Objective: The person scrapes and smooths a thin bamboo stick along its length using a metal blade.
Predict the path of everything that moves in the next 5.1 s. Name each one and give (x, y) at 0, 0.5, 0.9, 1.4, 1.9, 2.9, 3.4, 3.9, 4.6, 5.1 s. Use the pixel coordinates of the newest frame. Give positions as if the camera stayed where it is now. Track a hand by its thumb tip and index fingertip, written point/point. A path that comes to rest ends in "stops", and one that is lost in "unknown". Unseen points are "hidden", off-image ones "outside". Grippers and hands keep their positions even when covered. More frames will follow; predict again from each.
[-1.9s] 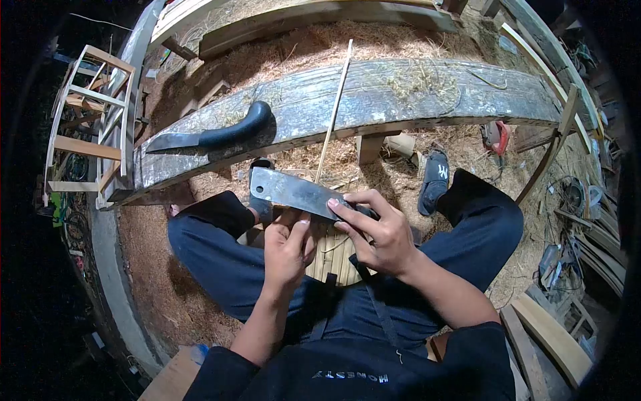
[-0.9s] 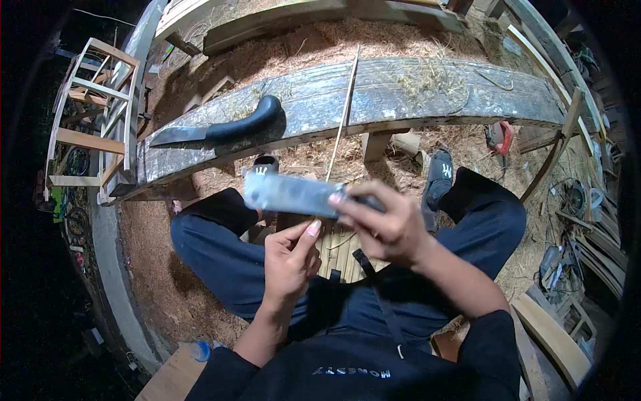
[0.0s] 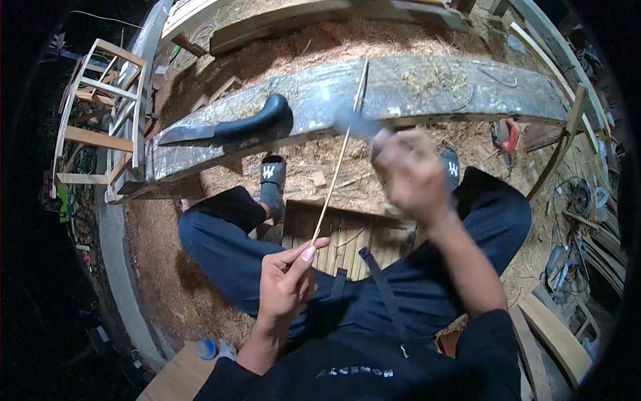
thin bamboo stick: (343, 152) (343, 149) (343, 148) (341, 149) (339, 147) (331, 86) (385, 65) (392, 69) (388, 75) (388, 75)
flat metal blade with a hole: (371, 130) (422, 144) (328, 229) (331, 253) (339, 240) (423, 73) (458, 80) (463, 82) stops
machete with curved black handle: (226, 129) (226, 129) (226, 129) (226, 129) (226, 129) (226, 129) (226, 129) (226, 129) (226, 129) (208, 131)
left hand: (308, 248)/(324, 240) (304, 235)/(326, 236) (306, 236)/(321, 230) (306, 247)/(306, 239) (307, 239)/(307, 232) (281, 139)/(283, 136) (330, 101)/(330, 97) (340, 104)/(338, 92) (227, 141)/(210, 114) (226, 146)/(224, 119)
right hand: (385, 159)/(378, 138) (441, 141)/(405, 149) (348, 265)/(326, 223) (339, 270)/(322, 229) (344, 250)/(345, 185) (428, 100)/(440, 60) (476, 99)/(461, 76) (475, 97)/(465, 74) (327, 98)/(308, 56) (257, 133)/(235, 117)

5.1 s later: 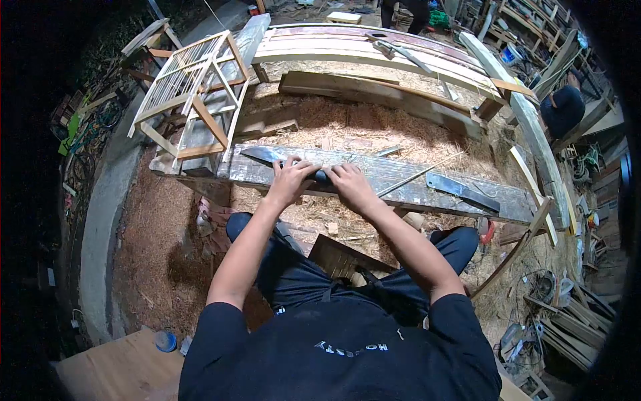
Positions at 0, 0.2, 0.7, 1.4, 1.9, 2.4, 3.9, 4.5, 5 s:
thin bamboo stick: (419, 174) (419, 174) (419, 174) (419, 174) (419, 174) (419, 174) (431, 151) (408, 167) (403, 161)
flat metal blade with a hole: (461, 190) (461, 190) (461, 190) (461, 190) (461, 190) (461, 190) (461, 190) (447, 192) (392, 205)
machete with curved black handle: (288, 164) (309, 164) (411, 101) (524, 95) (515, 81) (523, 93) stops
left hand: (312, 184)/(319, 166) (320, 175)/(328, 160) (383, 85)/(388, 68) (476, 59)/(474, 51) (472, 61)/(470, 52) (452, 72)/(451, 62) (368, 183)/(366, 178) (351, 196)/(348, 197) (367, 214)/(367, 215)
right hand: (338, 186)/(328, 169) (345, 176)/(338, 161) (444, 120)/(443, 105) (538, 118)/(539, 110) (526, 101)/(527, 94) (516, 108)/(519, 98) (473, 202)/(470, 185) (461, 217)/(454, 193) (392, 222)/(396, 202)

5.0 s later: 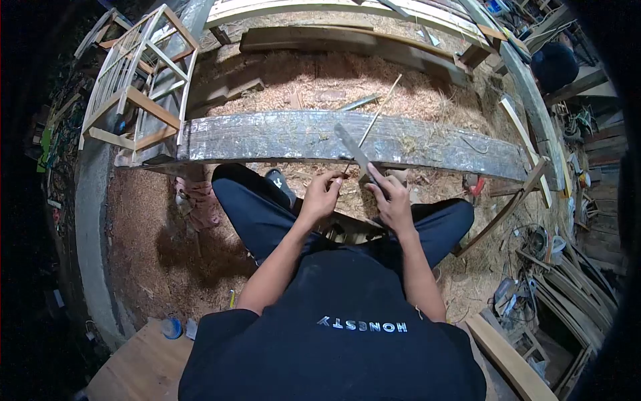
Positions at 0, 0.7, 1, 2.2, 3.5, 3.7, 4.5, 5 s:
thin bamboo stick: (372, 124) (362, 137) (361, 142) (372, 151) (360, 145) (360, 145) (364, 149) (364, 150)
flat metal blade with a hole: (368, 167) (351, 180) (354, 176) (374, 166) (353, 178) (360, 168) (377, 163) (370, 168)
left hand: (340, 179)/(342, 178) (337, 184)/(340, 188) (340, 186)/(343, 190) (346, 194)/(351, 196) (340, 191)/(347, 196) (341, 195)/(346, 198) stops
right hand: (369, 187)/(371, 165) (356, 194)/(354, 177) (358, 186)/(359, 169) (374, 176)/(376, 159) (361, 189)/(360, 171) (364, 182)/(362, 164) (377, 172)/(378, 156) (373, 180)/(373, 162)

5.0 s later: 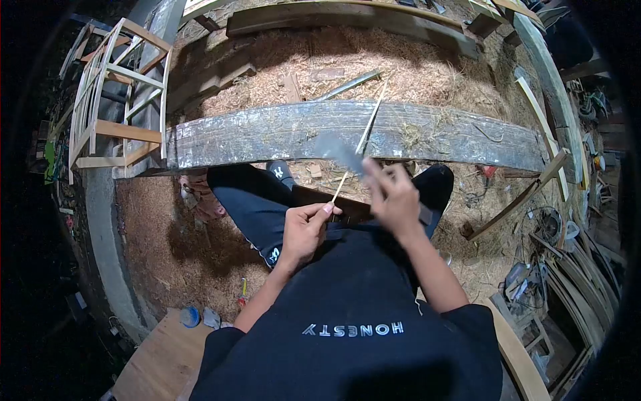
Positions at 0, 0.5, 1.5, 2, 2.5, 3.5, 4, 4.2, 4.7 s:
thin bamboo stick: (361, 143) (359, 148) (356, 169) (363, 174) (337, 181) (369, 116) (397, 106) (379, 116) (358, 128)
flat metal blade with a hole: (365, 169) (356, 173) (380, 156) (420, 137) (493, 112) (400, 175) (388, 175) (374, 173) (367, 178)
left hand: (329, 203)/(339, 210) (326, 207)/(336, 216) (311, 233)/(320, 244) (308, 239)/(317, 250) (280, 257)/(289, 267) (281, 183)/(291, 170) (302, 176)/(318, 169) (313, 174)/(328, 168) (327, 181)/(335, 174)
right hand: (368, 183)/(368, 163) (365, 186)/(363, 165) (384, 169)/(381, 148) (418, 148)/(417, 129) (492, 118)/(490, 104) (414, 184)/(379, 168) (386, 192)/(385, 183) (370, 181)/(374, 178) (357, 187)/(365, 179)

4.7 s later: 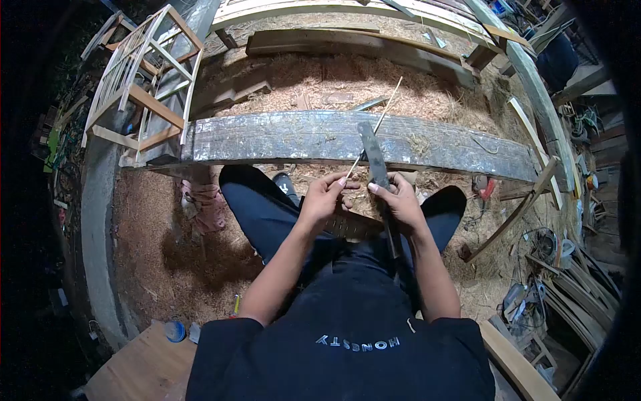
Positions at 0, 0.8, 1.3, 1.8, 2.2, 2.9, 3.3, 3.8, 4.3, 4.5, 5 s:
thin bamboo stick: (374, 132) (380, 130) (385, 133) (382, 139) (386, 137) (385, 140) (383, 140) (381, 145) stops
flat metal blade with a hole: (380, 178) (405, 149) (367, 176) (364, 179) (369, 182) (373, 176) (369, 175) (373, 171) (361, 186) (366, 180) (383, 164)
left hand: (343, 178)/(350, 175) (354, 185)/(363, 179) (351, 188)/(357, 185) (353, 192)/(359, 196) (356, 194)/(358, 200) (355, 191)/(357, 198) (353, 194)/(357, 198) (350, 194)/(360, 195) (346, 196)/(356, 197) stops
right hand: (371, 184)/(377, 180) (407, 156)/(406, 153) (372, 189)/(373, 176) (364, 193)/(368, 178) (367, 194)/(371, 181) (372, 187)/(376, 177) (369, 187)/(373, 177) (373, 183)/(377, 173) (364, 196)/(367, 187) (366, 191)/(370, 182) (382, 174)/(387, 167)

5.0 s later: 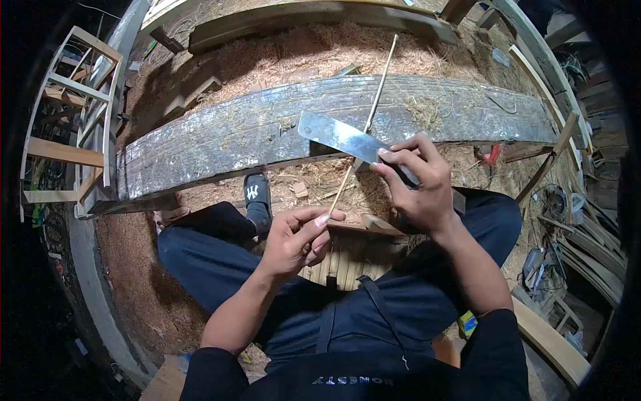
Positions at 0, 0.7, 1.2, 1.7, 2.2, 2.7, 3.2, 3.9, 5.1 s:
flat metal blade with a hole: (379, 151) (366, 170) (360, 187) (355, 203) (385, 158) (351, 203) (353, 196) (347, 205) (372, 170)
right hand: (378, 168)/(385, 155) (368, 185)/(374, 172) (363, 207)/(369, 191) (356, 220)/(361, 204) (381, 177)/(387, 168) (355, 218)/(358, 205) (353, 214)/(357, 196) (350, 219)/(355, 203) (369, 190)/(376, 180)

